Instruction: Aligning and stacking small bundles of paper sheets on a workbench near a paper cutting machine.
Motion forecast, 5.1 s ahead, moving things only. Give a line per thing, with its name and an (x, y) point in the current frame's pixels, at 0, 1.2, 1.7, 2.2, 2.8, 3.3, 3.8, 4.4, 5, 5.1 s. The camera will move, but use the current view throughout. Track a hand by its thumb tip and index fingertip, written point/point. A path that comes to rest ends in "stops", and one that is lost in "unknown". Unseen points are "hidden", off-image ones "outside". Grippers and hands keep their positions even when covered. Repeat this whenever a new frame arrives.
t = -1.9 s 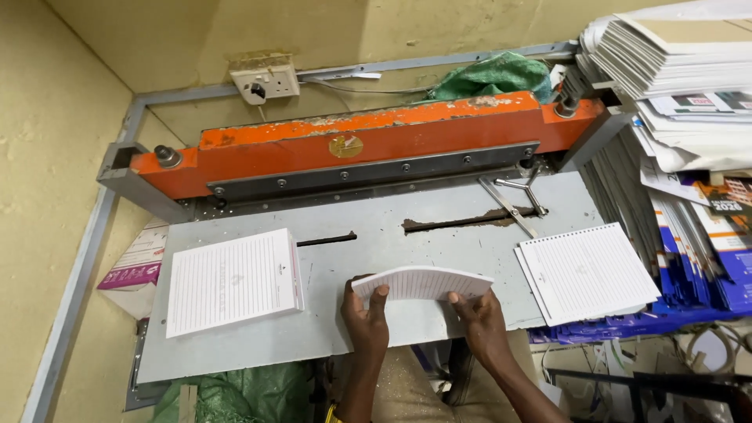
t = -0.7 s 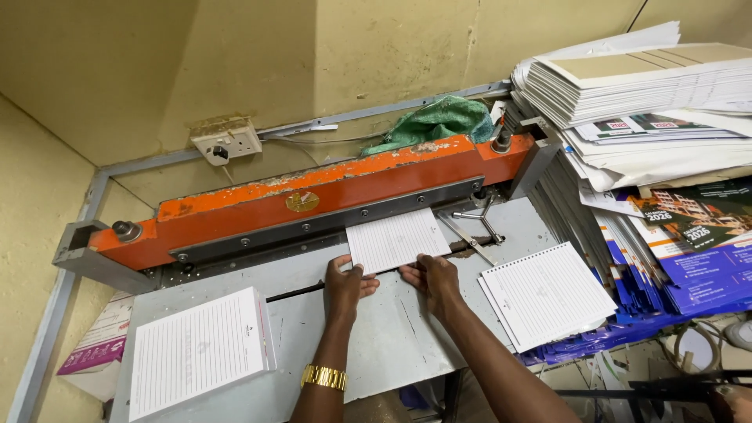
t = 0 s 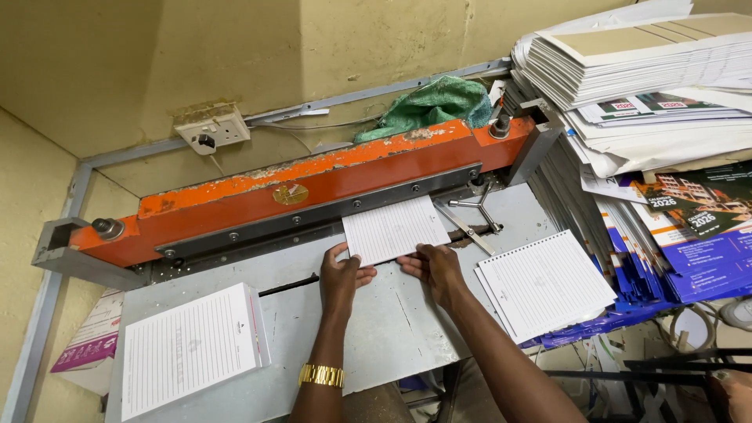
bundle of lined paper sheets: (395, 229) (396, 230) (396, 233) (557, 275) (544, 287) stops
bundle of lined paper sheets: (189, 349) (189, 349) (189, 349) (189, 349) (180, 348) (175, 349) (352, 354) (381, 305) (396, 236) (394, 236)
left hand: (357, 257)/(346, 245) (356, 258)/(346, 245) (357, 265)/(343, 253) (216, 370)/(216, 365) (207, 370)/(211, 371) outside (292, 376)/(307, 347) (341, 301)/(336, 292) (353, 257)/(354, 258) (352, 265)/(346, 259)
right hand: (418, 247)/(414, 252) (419, 247)/(414, 252) (423, 245)/(418, 251) (573, 350)/(540, 299) (356, 351)/(353, 341) (211, 339)/(214, 330) (389, 344)/(382, 327) (427, 341)/(426, 347) (426, 253)/(422, 255) (424, 252)/(421, 254)

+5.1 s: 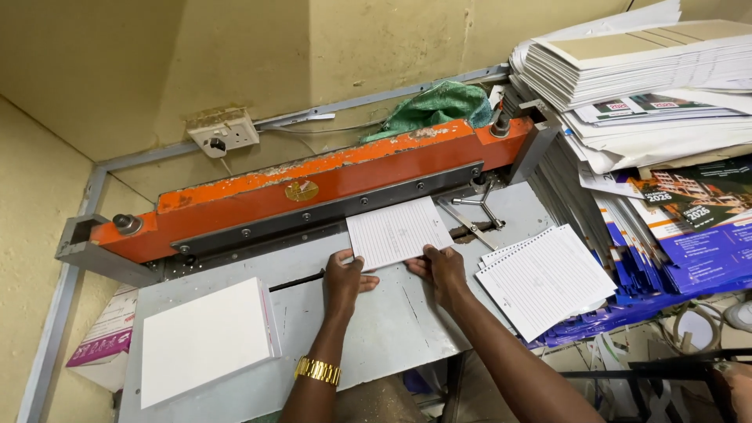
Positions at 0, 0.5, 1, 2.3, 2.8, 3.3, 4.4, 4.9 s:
bundle of lined paper sheets: (398, 233) (400, 226) (401, 226) (401, 226) (602, 232) (548, 276) stops
paper bundle with blank white cover: (206, 341) (206, 341) (206, 341) (206, 341) (206, 341) (206, 341) (197, 331) (338, 364)
left hand: (359, 260)/(352, 255) (360, 250)/(352, 241) (362, 250)/(354, 241) (364, 251)/(352, 242) (296, 361)/(292, 351) (248, 361)/(245, 355) (215, 372)/(225, 355) (275, 381)/(293, 362)
right hand: (428, 248)/(424, 251) (428, 239)/(422, 244) (428, 239)/(422, 244) (432, 237)/(425, 244) (603, 282)/(613, 270) (523, 331)/(509, 300) (216, 302)/(232, 314) (360, 345)/(360, 349)

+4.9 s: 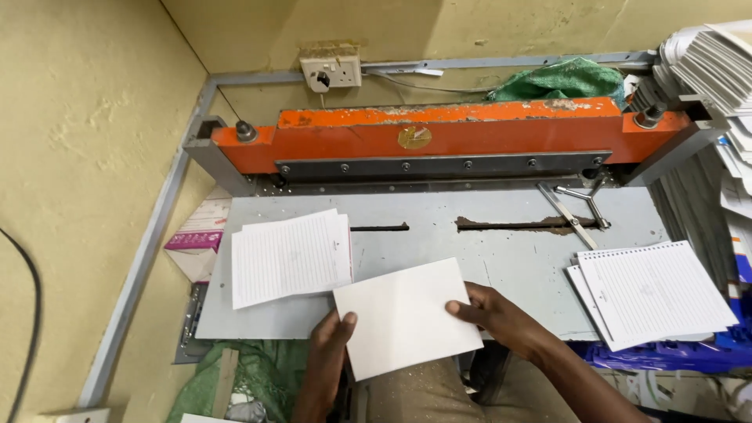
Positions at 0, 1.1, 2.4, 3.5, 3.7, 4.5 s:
paper bundle with blank white cover: (408, 317) (484, 255) (498, 200) (496, 201) (496, 203) outside
left hand: (354, 315)/(366, 303) (452, 242)/(444, 235) (461, 211)/(445, 201) (461, 212)/(445, 201) (461, 213)/(445, 201) (343, 278)/(333, 266)
right hand: (447, 304)/(438, 309) (525, 293)/(510, 305) (530, 218)/(520, 224) (527, 220)/(517, 224) (527, 219)/(516, 224) outside

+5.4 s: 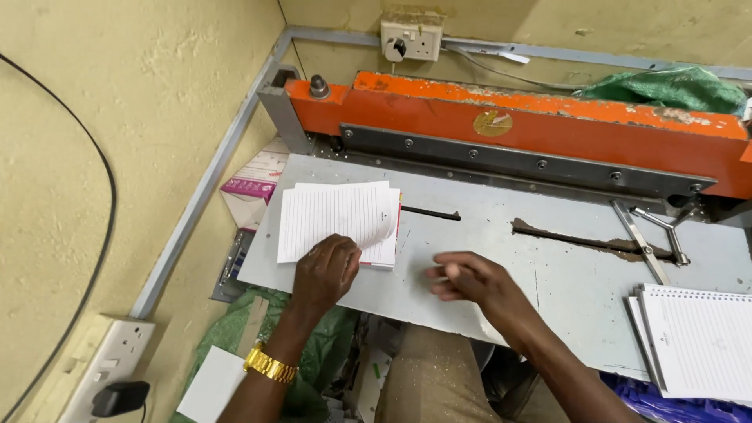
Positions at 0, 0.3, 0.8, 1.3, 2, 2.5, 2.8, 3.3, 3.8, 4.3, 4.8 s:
bundle of lined paper sheets: (337, 222) (336, 216) (486, 290) (514, 306) (542, 267) (562, 219) (563, 212) stops
left hand: (357, 250)/(354, 248) (329, 258)/(329, 244) (424, 286)/(430, 270) (476, 294)/(477, 282) (509, 246)/(500, 238) (515, 230)/(505, 226) (515, 222)/(500, 209) (519, 219)/(506, 204) stops
right hand: (449, 266)/(431, 261) (371, 217)/(364, 209) (537, 308)/(529, 288) (550, 321)/(543, 315) (583, 324)/(562, 326) (586, 251)/(572, 252) (585, 238)/(573, 239) stops

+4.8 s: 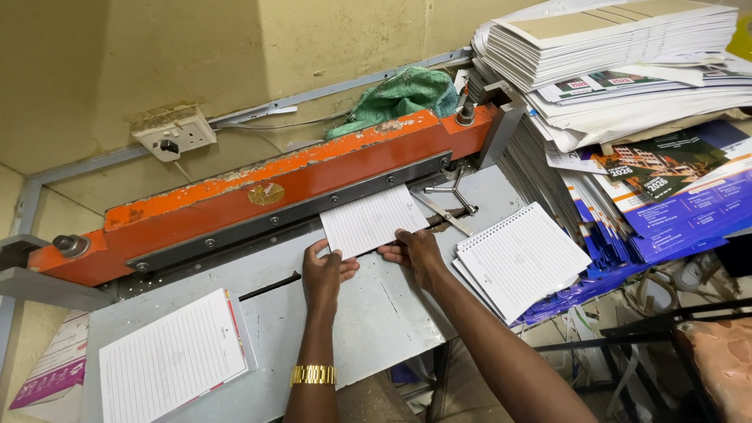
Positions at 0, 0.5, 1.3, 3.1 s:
bundle of lined paper sheets: (374, 221) (410, 235) (516, 262) (516, 262)
bundle of lined paper sheets: (172, 358) (172, 358) (172, 358) (307, 361)
left hand: (337, 254)/(326, 243) (335, 293)/(327, 278) (213, 382)/(209, 379) (269, 377)/(273, 356)
right hand: (398, 233)/(394, 238) (437, 237)/(442, 249) (434, 333)/(417, 308) (337, 342)/(326, 335)

